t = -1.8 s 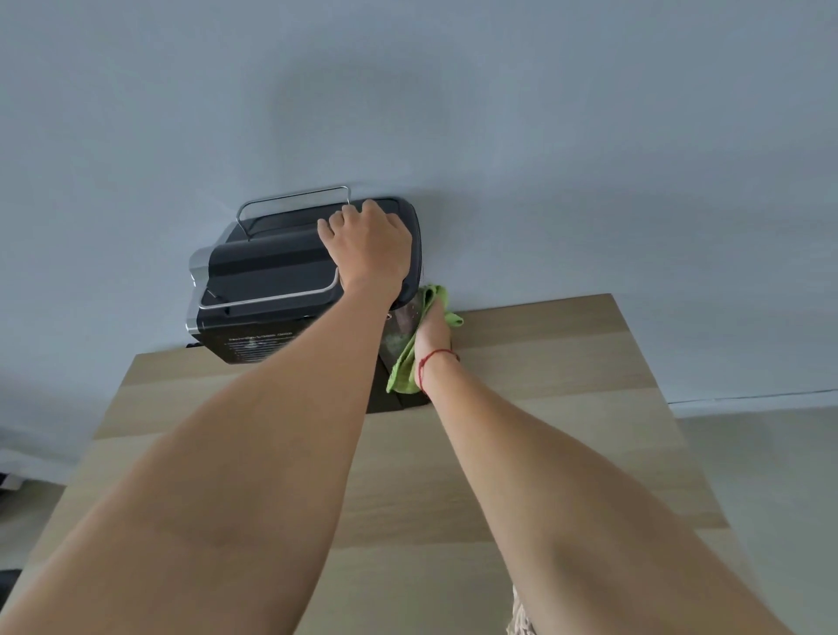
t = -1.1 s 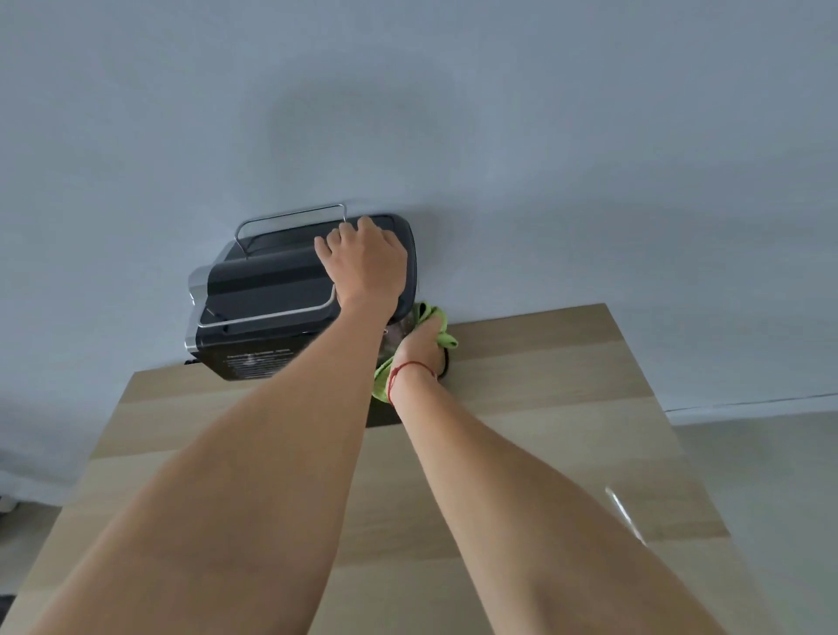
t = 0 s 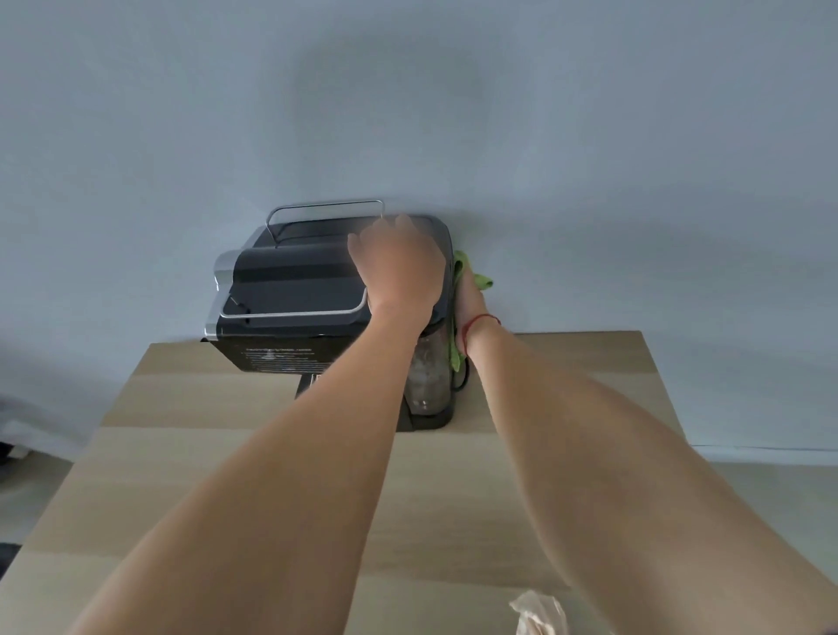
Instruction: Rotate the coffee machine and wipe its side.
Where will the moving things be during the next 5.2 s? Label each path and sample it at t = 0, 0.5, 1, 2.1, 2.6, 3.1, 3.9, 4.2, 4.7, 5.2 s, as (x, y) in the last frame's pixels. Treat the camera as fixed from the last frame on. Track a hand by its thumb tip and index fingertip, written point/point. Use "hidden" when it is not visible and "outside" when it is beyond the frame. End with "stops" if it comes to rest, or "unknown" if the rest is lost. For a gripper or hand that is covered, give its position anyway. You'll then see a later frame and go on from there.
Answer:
green cleaning cloth: (461, 295) (458, 312) (429, 383) (423, 377) (458, 315) (447, 365) (432, 260) (437, 248) (420, 227) (428, 254)
left hand: (411, 234)/(401, 232) (410, 235)/(400, 234) (409, 236)/(400, 233) (411, 236)/(403, 235) (410, 233)/(400, 233) (410, 235)/(400, 232) (383, 251)/(384, 229) (384, 249)/(384, 225) (367, 249)/(360, 230) (361, 245)/(357, 229)
right hand: (448, 256)/(433, 286) (458, 259)/(433, 285) (450, 326)/(424, 345) (454, 317)/(440, 328) (443, 260)/(433, 274) (453, 319)/(437, 326) (417, 233)/(424, 253) (395, 250)/(405, 238) (397, 229)/(393, 219) (399, 269)/(405, 233)

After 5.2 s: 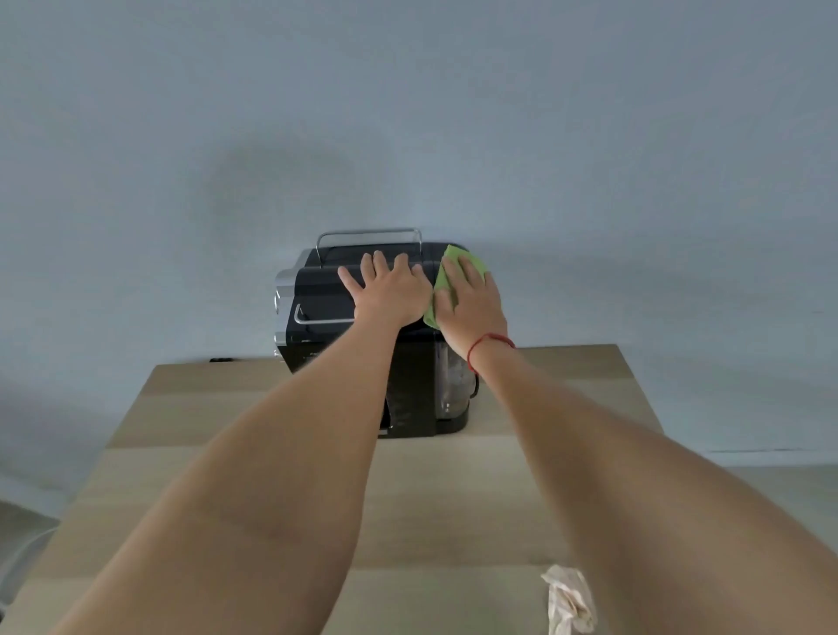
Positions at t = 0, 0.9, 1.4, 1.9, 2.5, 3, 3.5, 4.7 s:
green cleaning cloth: (452, 278) (483, 327) (458, 427) (416, 485) (395, 586) stops
black espresso coffee machine: (384, 334) (384, 334) (384, 334) (384, 334) (384, 334) (384, 334) (388, 343) (417, 367)
left hand: (412, 267)/(400, 254) (412, 270)/(400, 253) (420, 262)/(412, 249) (397, 452)/(367, 479) (382, 618)/(360, 539) (364, 506)/(353, 478) (311, 320)/(317, 326) (354, 321)/(319, 303)
right hand: (444, 286)/(444, 258) (475, 274)/(460, 299) (484, 382)/(457, 397) (439, 430)/(391, 451) (433, 601)/(421, 533) (415, 497)/(417, 466) (384, 306)/(476, 327) (472, 342)/(507, 302)

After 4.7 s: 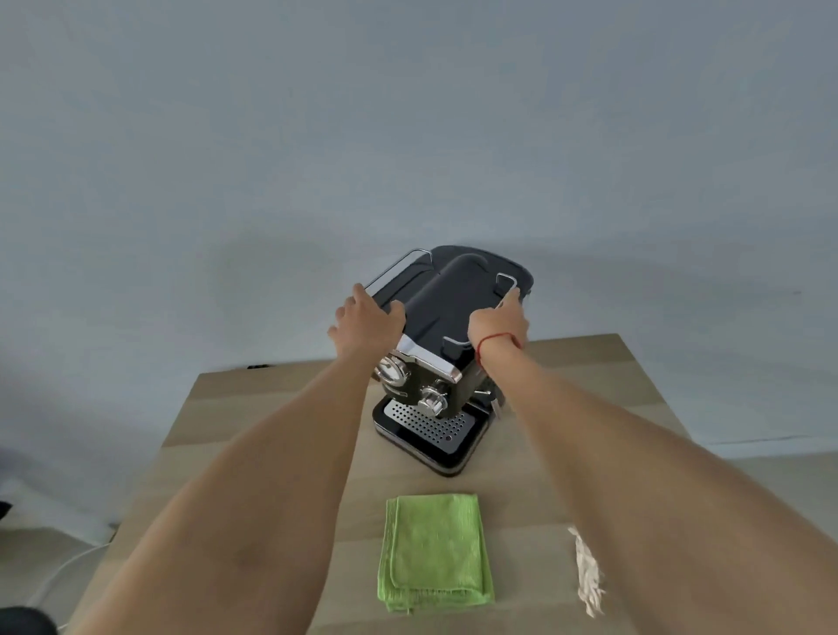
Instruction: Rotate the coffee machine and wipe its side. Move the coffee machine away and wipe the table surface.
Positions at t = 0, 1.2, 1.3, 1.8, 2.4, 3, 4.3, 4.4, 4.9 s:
green cleaning cloth: (435, 550) (435, 550) (435, 550) (435, 550) (434, 558) (341, 452) (353, 393) (360, 370) (342, 429)
black espresso coffee machine: (443, 351) (444, 349) (442, 348) (438, 346) (453, 336) stops
left hand: (394, 303)/(361, 293) (396, 300)/(396, 321) (394, 299)/(393, 321) (395, 304)/(380, 290) (415, 553)/(393, 545) (319, 445)/(302, 430) (290, 401)/(286, 383) (290, 400)/(286, 382) (292, 414)/(289, 381)
right hand: (493, 316)/(519, 283) (504, 275)/(490, 280) (504, 277)/(491, 283) (504, 280)/(493, 295) (445, 548)/(456, 542) (354, 441)/(364, 434) (361, 394)/(354, 376) (364, 368)/(362, 353) (336, 428)/(327, 407)

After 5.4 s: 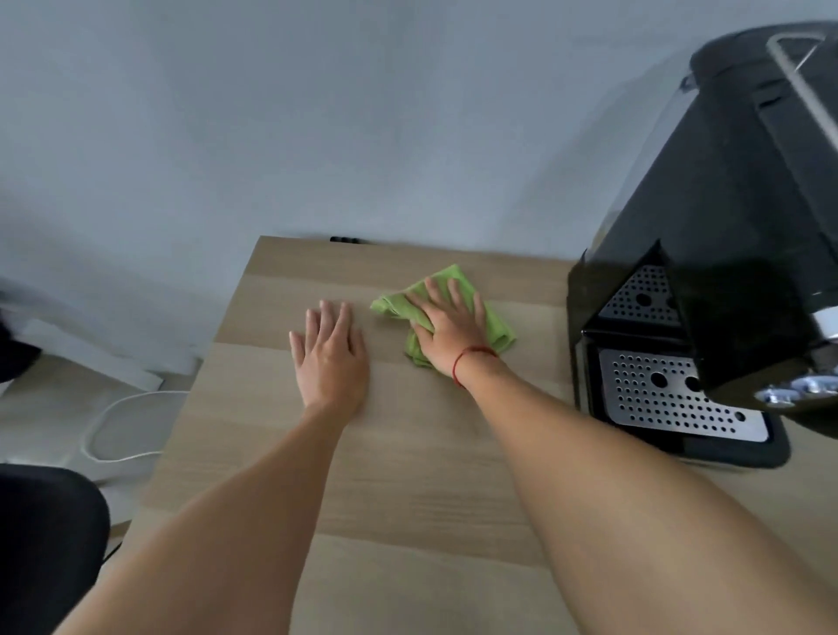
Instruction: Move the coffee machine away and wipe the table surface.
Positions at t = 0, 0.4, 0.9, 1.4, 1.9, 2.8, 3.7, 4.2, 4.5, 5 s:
green cleaning cloth: (441, 316) (451, 324) (413, 359) (513, 324) (514, 430) (560, 408) (552, 446) (584, 512) (505, 522) (498, 533)
left hand: (350, 326)/(341, 301) (351, 348)/(337, 316) (341, 369)/(330, 326) (386, 411)/(374, 368) (405, 421)/(389, 381) (415, 445)/(401, 399) (427, 455)/(410, 409) (443, 488)/(441, 489) (400, 524)/(383, 472) (398, 545)/(371, 491)
right hand: (414, 320)/(407, 290) (460, 323)/(446, 296) (396, 378)/(369, 338) (529, 334)/(486, 306) (511, 445)/(471, 394) (545, 399)/(534, 362) (541, 446)/(497, 402) (575, 488)/(545, 437) (507, 507)/(442, 462) (526, 487)/(473, 440)

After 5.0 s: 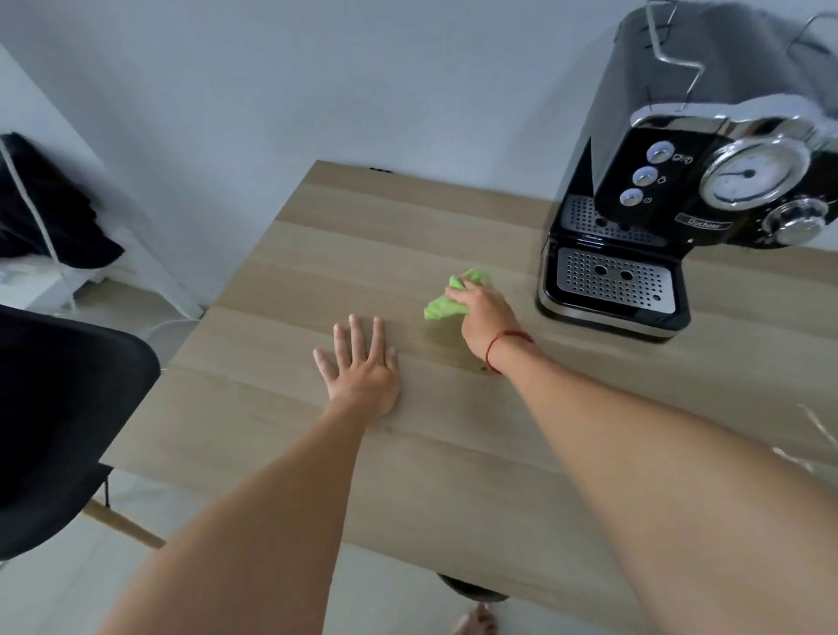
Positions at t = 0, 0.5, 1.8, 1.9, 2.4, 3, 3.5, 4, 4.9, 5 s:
green cleaning cloth: (454, 296) (460, 365) (529, 398) (537, 378) (524, 370) (515, 345) (468, 343) (421, 379) (505, 424) (499, 456)
left hand: (388, 347)/(373, 315) (372, 370)/(364, 331) (443, 391)/(433, 353) (444, 390)/(434, 353) (443, 390)/(435, 351) (444, 388)/(435, 349) (391, 380)/(367, 352) (343, 407)/(323, 371) (394, 418)/(380, 378) (396, 420)/(383, 380)
right hand: (484, 311)/(451, 283) (488, 383)/(440, 356) (549, 421)/(505, 389) (571, 401)/(529, 366) (556, 394)/(517, 357) (545, 374)/(508, 336) (497, 366)/(461, 331) (442, 401)/(399, 372) (520, 449)/(477, 419) (518, 477)/(470, 454)

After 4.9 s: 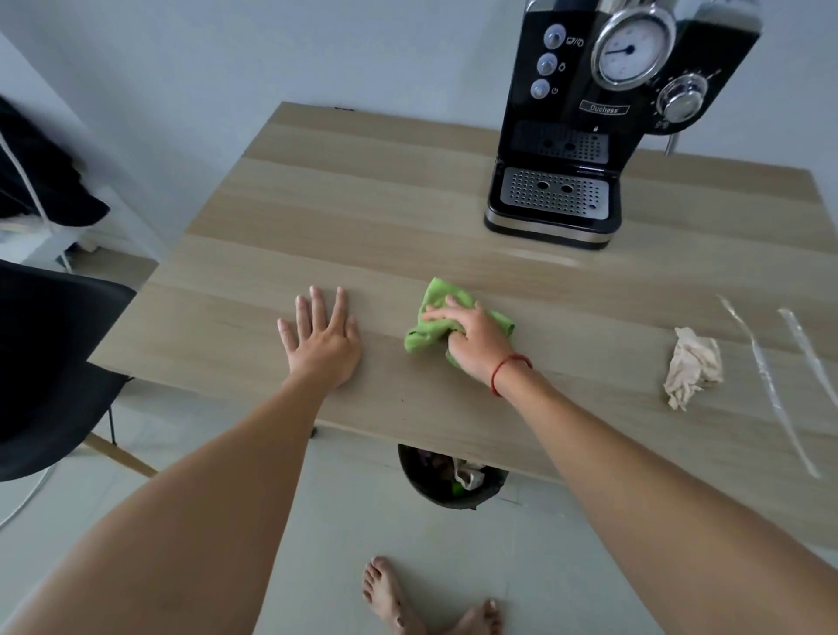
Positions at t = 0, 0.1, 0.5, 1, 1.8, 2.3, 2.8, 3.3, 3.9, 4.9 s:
green cleaning cloth: (448, 318) (440, 344) (465, 314) (504, 330) (464, 401) (415, 350) (534, 303) (490, 352) (467, 352) (364, 356)
left hand: (349, 317)/(338, 286) (351, 319)/(341, 288) (351, 321)/(343, 289) (356, 325)/(347, 293) (352, 361)/(355, 324) (335, 359)/(330, 320) (405, 348)/(402, 310) (410, 347)/(408, 310) (383, 351)/(393, 289) (278, 362)/(268, 327)
right hand: (461, 339)/(424, 316) (457, 360)/(415, 343) (474, 342)/(431, 322) (505, 351)/(470, 317) (462, 415)/(413, 398) (399, 371)/(364, 329) (557, 326)/(525, 291) (504, 367)/(478, 330) (481, 361)/(448, 335) (360, 375)/(319, 357)

